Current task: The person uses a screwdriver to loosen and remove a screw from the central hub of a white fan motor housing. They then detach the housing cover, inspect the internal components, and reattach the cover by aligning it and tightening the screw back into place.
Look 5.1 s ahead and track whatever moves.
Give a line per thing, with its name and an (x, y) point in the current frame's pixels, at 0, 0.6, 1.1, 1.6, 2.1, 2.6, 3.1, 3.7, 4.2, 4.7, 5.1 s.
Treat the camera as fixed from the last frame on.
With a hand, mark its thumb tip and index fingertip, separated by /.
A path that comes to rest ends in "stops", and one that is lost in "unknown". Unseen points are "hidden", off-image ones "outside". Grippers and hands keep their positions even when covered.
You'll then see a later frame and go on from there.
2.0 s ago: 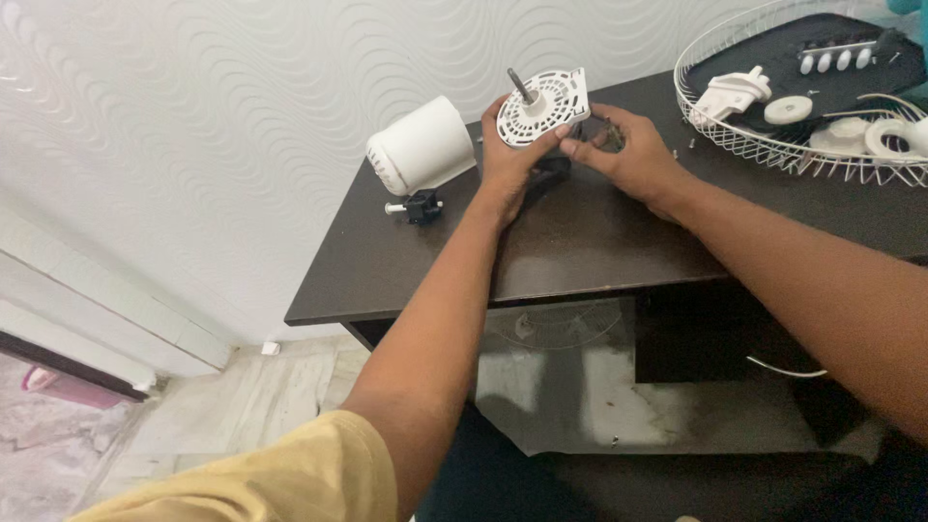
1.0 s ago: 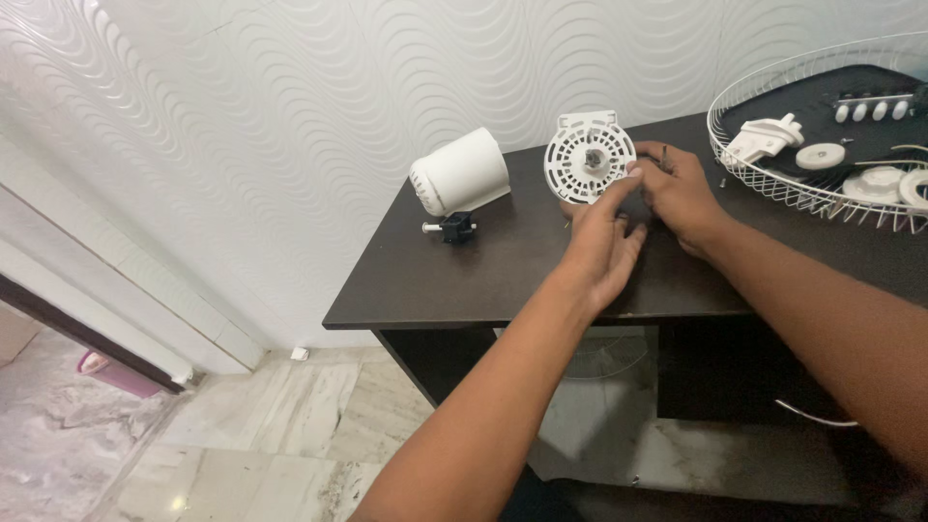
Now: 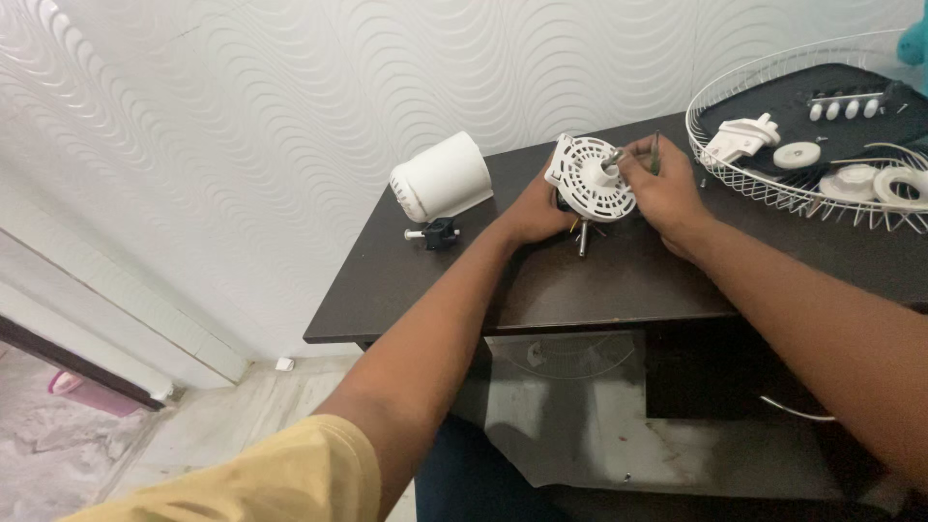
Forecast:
white perforated motor cover: (594, 178) (573, 171) (579, 176) (570, 174) (582, 176) (590, 170) (583, 169) (669, 110) (661, 125) (616, 142) (584, 167)
metal fan motor with shaft: (584, 196) (569, 188) (574, 192) (565, 192) (570, 194) (568, 191) (557, 196) (562, 190) (562, 188) (563, 187) (564, 195)
green screwdriver: (654, 157) (610, 194) (630, 189) (609, 209) (622, 195) (632, 179) (680, 152) (747, 114) (741, 125) (686, 121) (646, 143)
left hand: (587, 218)/(574, 137) (586, 203)/(565, 151) (587, 204)/(564, 151) (588, 202)/(561, 152) (587, 214)/(560, 161) (574, 198)/(559, 167) (579, 221)/(562, 180) (584, 225)/(559, 168) stops
right hand: (620, 155)/(620, 156) (572, 204)/(607, 145) (618, 170)/(617, 139) (572, 196)/(594, 161) (581, 189)/(603, 165) (597, 170)/(604, 159) (593, 165)/(583, 156) (686, 107)/(652, 117) (675, 133)/(650, 139) (627, 142)/(623, 121) (592, 179)/(590, 151)

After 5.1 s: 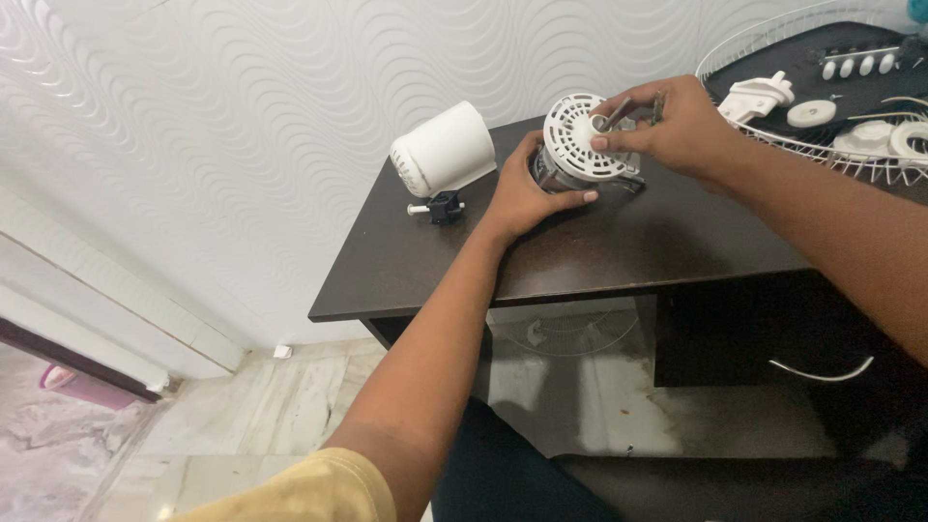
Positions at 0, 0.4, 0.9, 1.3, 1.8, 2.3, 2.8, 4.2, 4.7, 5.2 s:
white perforated motor cover: (589, 138) (572, 144) (570, 121) (601, 124) (605, 130) (611, 127) (611, 130) (615, 131) stops
metal fan motor with shaft: (567, 168) (558, 171) (571, 154) (600, 163) (610, 167) (616, 160) stops
green screwdriver: (657, 110) (639, 117) (670, 151) hidden hidden hidden hidden hidden hidden hidden
left hand: (592, 201)/(560, 135) (588, 194)/(557, 126) (593, 167)/(578, 130) (611, 179)/(598, 131) (574, 183)/(537, 60) (620, 186)/(596, 65) (624, 188)/(594, 65) (585, 131)/(610, 131) (585, 137)/(602, 128) (588, 126)/(563, 137)
right hand: (597, 150)/(596, 120) (587, 145)/(591, 113) (615, 160)/(617, 143) (608, 199)/(608, 148) (609, 200)/(622, 125) stops

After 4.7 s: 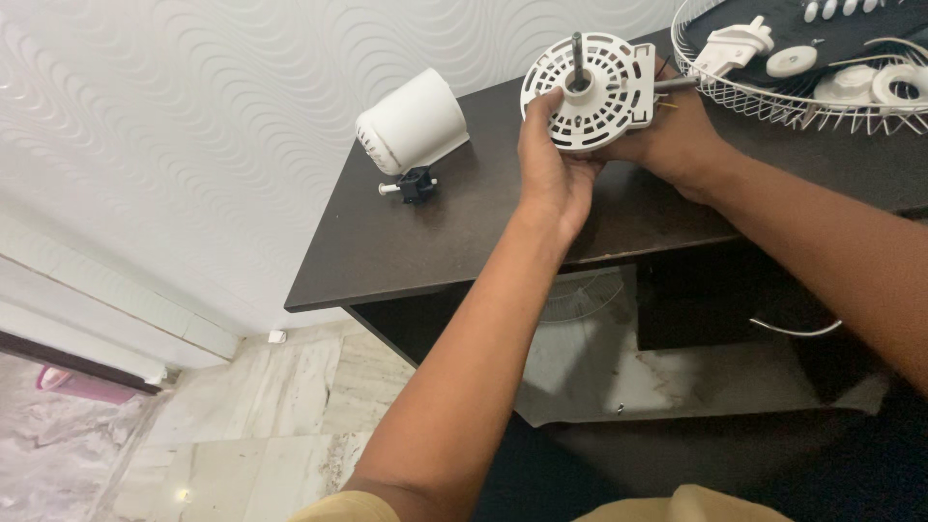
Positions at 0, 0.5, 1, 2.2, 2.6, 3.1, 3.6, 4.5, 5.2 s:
white perforated motor cover: (587, 91) (590, 87) (588, 87) (588, 84) (589, 83) (588, 82) (587, 83) (580, 92) (553, 85)
metal fan motor with shaft: (593, 120) (595, 119) (592, 117) (593, 113) (594, 113) (593, 113) (592, 114) (586, 124) (564, 119)
left hand: (553, 94)/(571, 82) (553, 80)/(531, 96) (621, 147)/(521, 33) (609, 147)/(538, 36) (606, 147)/(539, 35) (611, 146)/(535, 38) (611, 145)/(535, 43) (513, 89)/(536, 86) (514, 90)/(557, 84)
right hand: (584, 150)/(600, 78) (584, 154)/(597, 83) (597, 145)/(608, 71) (586, 149)/(603, 78) (590, 146)/(602, 80) (591, 145)/(607, 78) (590, 146)/(603, 80) (582, 160)/(594, 81) (567, 154)/(567, 80)

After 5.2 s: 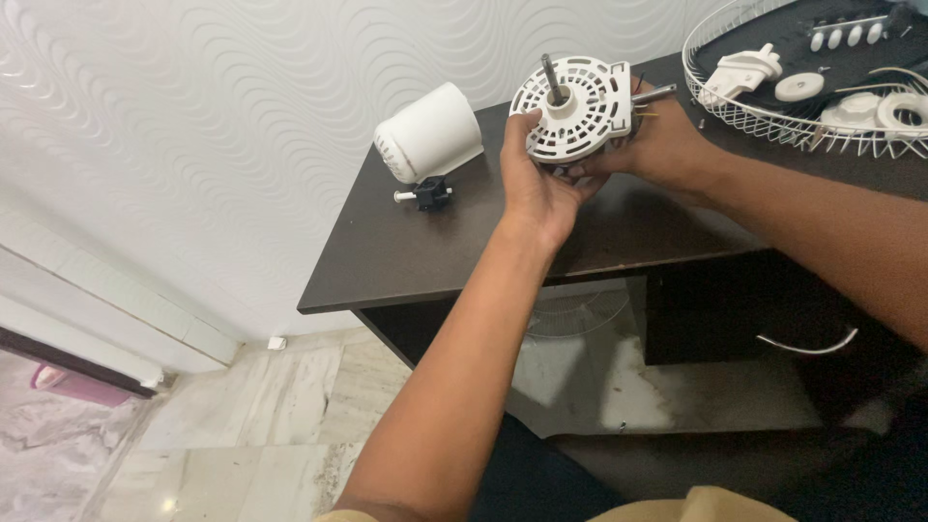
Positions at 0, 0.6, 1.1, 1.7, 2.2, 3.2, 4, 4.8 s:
white perforated motor cover: (571, 109) (556, 110) (544, 111) (541, 122) (545, 127) stops
metal fan motor with shaft: (580, 141) (566, 144) (558, 144) (548, 146) stops
left hand: (533, 112)/(574, 107) (531, 116)/(545, 110) (517, 121)/(533, 120) (517, 136)/(531, 131) (522, 140)/(534, 135) stops
right hand: (582, 174)/(584, 104) (567, 176)/(571, 105) (564, 184)/(566, 97) (582, 165)/(572, 82) (585, 167)/(569, 87) stops

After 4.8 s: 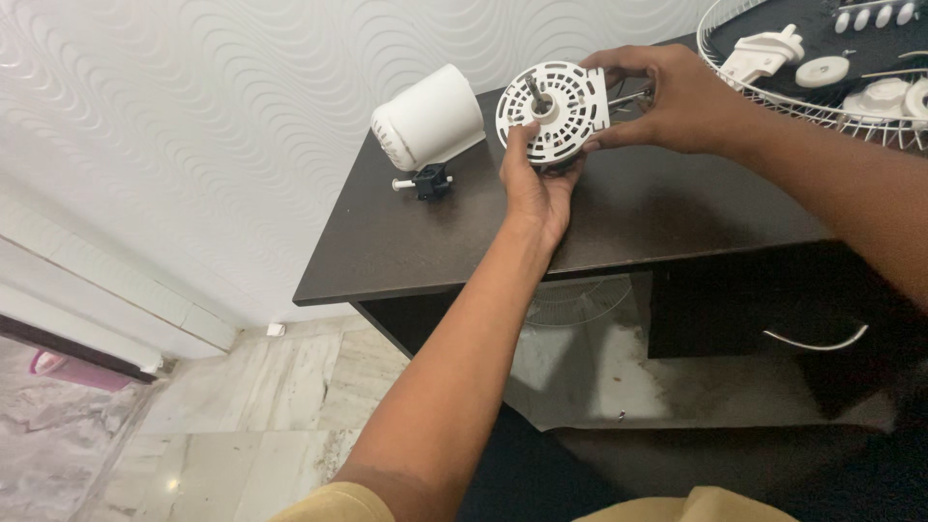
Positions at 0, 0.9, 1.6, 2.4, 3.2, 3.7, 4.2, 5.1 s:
white perforated motor cover: (551, 112) (554, 113) (543, 112) (528, 92) (531, 92) (540, 93) stops
metal fan motor with shaft: (557, 136) (559, 138) (549, 136) (533, 112) (535, 109) stops
green screwdriver: (648, 91) (649, 98) (710, 36) (696, 106) (696, 113) (699, 75) (641, 33) (619, 33)
small metal screw: hidden hidden hidden hidden (663, 144) (627, 116) (578, 80) (574, 80)
left hand: (531, 124)/(540, 115) (533, 128)/(543, 117) (525, 125)/(536, 119) (511, 104)/(514, 99) (516, 104)/(518, 98) (523, 104)/(525, 95) stops
right hand: (595, 155)/(583, 68) (598, 156)/(584, 74) (646, 77)/(664, 6) (699, 130)/(726, 131) (673, 151)/(676, 136) (634, 121)/(644, 122) (582, 88)/(589, 86) (578, 90)/(587, 81)

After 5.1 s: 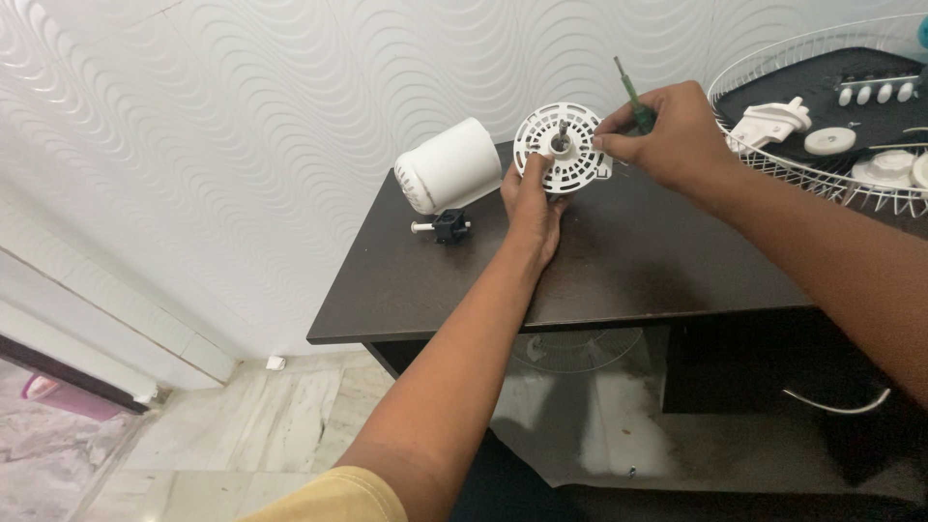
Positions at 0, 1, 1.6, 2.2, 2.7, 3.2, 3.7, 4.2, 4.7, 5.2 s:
green screwdriver: (635, 101) (613, 129) (602, 136) (602, 134) (605, 132) (600, 138) (599, 139) (599, 143) (601, 150) (641, 161)
right hand: (596, 148)/(604, 140) (593, 152)/(608, 143) (590, 153)/(596, 139) (594, 160)/(599, 142) (597, 157)/(602, 139) (589, 154)/(602, 142) (592, 155)/(599, 142) (587, 156)/(602, 147) (590, 160)/(601, 148) (637, 151)/(651, 144)

